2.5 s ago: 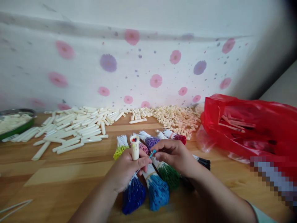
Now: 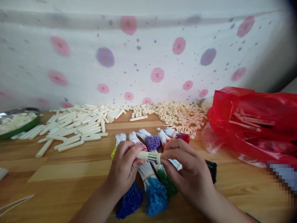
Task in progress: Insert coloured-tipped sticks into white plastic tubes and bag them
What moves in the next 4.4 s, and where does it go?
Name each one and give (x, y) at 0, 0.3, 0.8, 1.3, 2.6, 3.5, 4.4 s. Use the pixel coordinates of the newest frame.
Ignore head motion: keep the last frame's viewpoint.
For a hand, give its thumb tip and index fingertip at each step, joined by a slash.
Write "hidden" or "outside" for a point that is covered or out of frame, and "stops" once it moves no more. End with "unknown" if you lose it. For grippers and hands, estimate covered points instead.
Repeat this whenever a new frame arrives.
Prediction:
white slotted plastic tube: (148, 156) (148, 156) (151, 170) (170, 201) (133, 154) (142, 169) (148, 163)
green tipped stick: hidden hidden hidden hidden (145, 166) hidden (161, 168)
left hand: (142, 159)/(145, 148) (142, 157)/(144, 147) (152, 164)/(152, 164) (159, 190)/(172, 184) (149, 161)/(147, 169) (151, 162)/(150, 165) (150, 172)/(152, 156)
right hand: (164, 159)/(160, 164) (163, 158)/(161, 163) (187, 169)/(184, 171) (177, 174)/(173, 172) (154, 153)/(149, 149) unknown

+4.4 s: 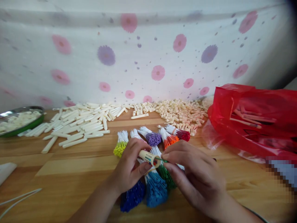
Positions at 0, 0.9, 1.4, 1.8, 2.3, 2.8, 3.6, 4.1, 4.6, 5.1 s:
white slotted plastic tube: (149, 157) (149, 152) (160, 161) (197, 210) (201, 207) (187, 185) (141, 149) (148, 162) (151, 165) (149, 156)
dark brown tipped stick: hidden hidden hidden hidden hidden hidden (171, 150) (167, 158) (163, 167) (159, 159)
left hand: (151, 165)/(153, 151) (146, 155)/(147, 145) (157, 164)/(157, 158) (186, 204)/(186, 198) (189, 203)/(190, 198) (187, 193)/(187, 199) (148, 154)/(149, 151) (154, 163)/(157, 160) (154, 162)/(157, 161) (152, 156)/(152, 152)
right hand: (169, 165)/(163, 164) (163, 155)/(159, 158) (197, 154)/(195, 158) (196, 173)/(197, 178) (231, 186)/(227, 190) (201, 195)/(199, 201) (201, 149)/(197, 147) unknown

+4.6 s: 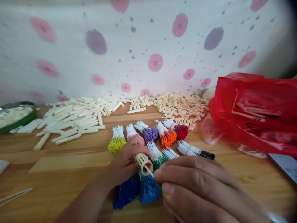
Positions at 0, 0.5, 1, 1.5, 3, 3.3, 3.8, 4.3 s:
white slotted plastic tube: (144, 163) (142, 154) (145, 152) (144, 147) (147, 150) (149, 152) (204, 206) (225, 192)
dark brown tipped stick: (151, 173) (151, 158) hidden hidden hidden hidden hidden hidden
left hand: (148, 159)/(151, 159) (146, 154)/(146, 149) (145, 157)/(145, 148) (144, 150)/(141, 147) (147, 154)/(145, 148) (145, 156)/(147, 152) (186, 186)/(194, 181) (204, 175)/(211, 166)
right hand: (169, 187)/(162, 192) (155, 160)/(153, 160) (158, 154)/(156, 160) (156, 148)/(154, 155) (160, 154)/(154, 155) (178, 148)/(172, 144) (209, 155)/(203, 153) (212, 152)/(208, 153)

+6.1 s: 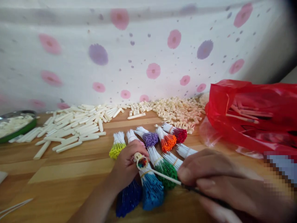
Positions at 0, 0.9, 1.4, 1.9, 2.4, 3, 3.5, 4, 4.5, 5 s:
white slotted plastic tube: (141, 161) (145, 155) (147, 152) (145, 148) (129, 134) (124, 141) (130, 155) (136, 162) (137, 153) (143, 153)
black tipped stick: (181, 183) (155, 158) hidden hidden hidden hidden hidden hidden hidden hidden
cream plastic plunger cap: hidden hidden hidden hidden hidden hidden (152, 145) (130, 166) (138, 152) (145, 144)
left hand: (149, 157)/(149, 160) (147, 162)/(150, 151) (146, 156)/(146, 149) (144, 151)/(142, 146) (127, 139)/(134, 142) (121, 146)/(129, 147) (128, 161)/(137, 159) (141, 165)/(141, 163) (139, 157)/(143, 157) (145, 156)/(145, 169)
right hand: (202, 204)/(200, 201) (163, 165)/(151, 156) (159, 155)/(157, 159) (158, 153)/(152, 154) (181, 125)/(179, 126) (151, 125)/(151, 122) (164, 142)/(154, 128) (139, 184)/(120, 178) (143, 158)/(135, 151) (144, 141)/(149, 147)

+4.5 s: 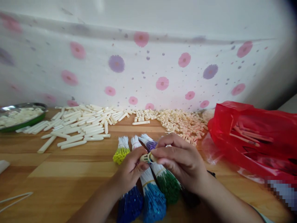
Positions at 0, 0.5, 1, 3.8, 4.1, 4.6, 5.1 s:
cream plastic plunger cap: (153, 157) (156, 150) (153, 145) hidden hidden hidden hidden
white plastic tube: (141, 123) (141, 123) (141, 123) (141, 123) (141, 123) (141, 123) (139, 130)
left hand: (148, 163)/(149, 163) (152, 162)/(150, 176) (149, 158)/(153, 173) outside (145, 162)/(143, 169) (117, 133)/(117, 135) (129, 142)/(132, 145)
right hand: (158, 163)/(150, 156) (156, 147)/(159, 154) (150, 156)/(147, 146) (193, 145)/(194, 143) (193, 147)/(193, 145) (155, 126)/(155, 122) (141, 126)/(141, 124)

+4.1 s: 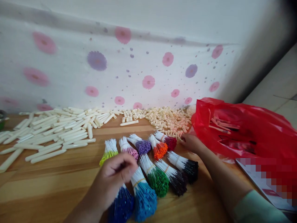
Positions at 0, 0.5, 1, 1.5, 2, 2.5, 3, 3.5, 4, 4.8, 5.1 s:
white plastic tube: hidden hidden hidden hidden (112, 142) (105, 136) (130, 150) (138, 159) (147, 171) (147, 175) (149, 176)
cream slotted tube top: hidden hidden hidden hidden hidden hidden (140, 143) (147, 153) (161, 166) (161, 169) (162, 171)
white plastic tube: (129, 123) (129, 123) (126, 131) (129, 131) stops
left hand: (133, 164)/(132, 171) (102, 138)/(103, 139) (117, 145)/(120, 148) (112, 145)/(115, 149) (107, 146)/(108, 144) (104, 140)/(106, 135) (128, 154)/(132, 147) (140, 161)/(140, 163) (150, 174)/(147, 180) (152, 177)/(144, 186) (152, 178)/(145, 187)
right hand: (180, 142)/(180, 139) (144, 125)/(144, 122) (130, 127)/(130, 125) (106, 124)/(106, 121) (112, 141)/(108, 137) unknown

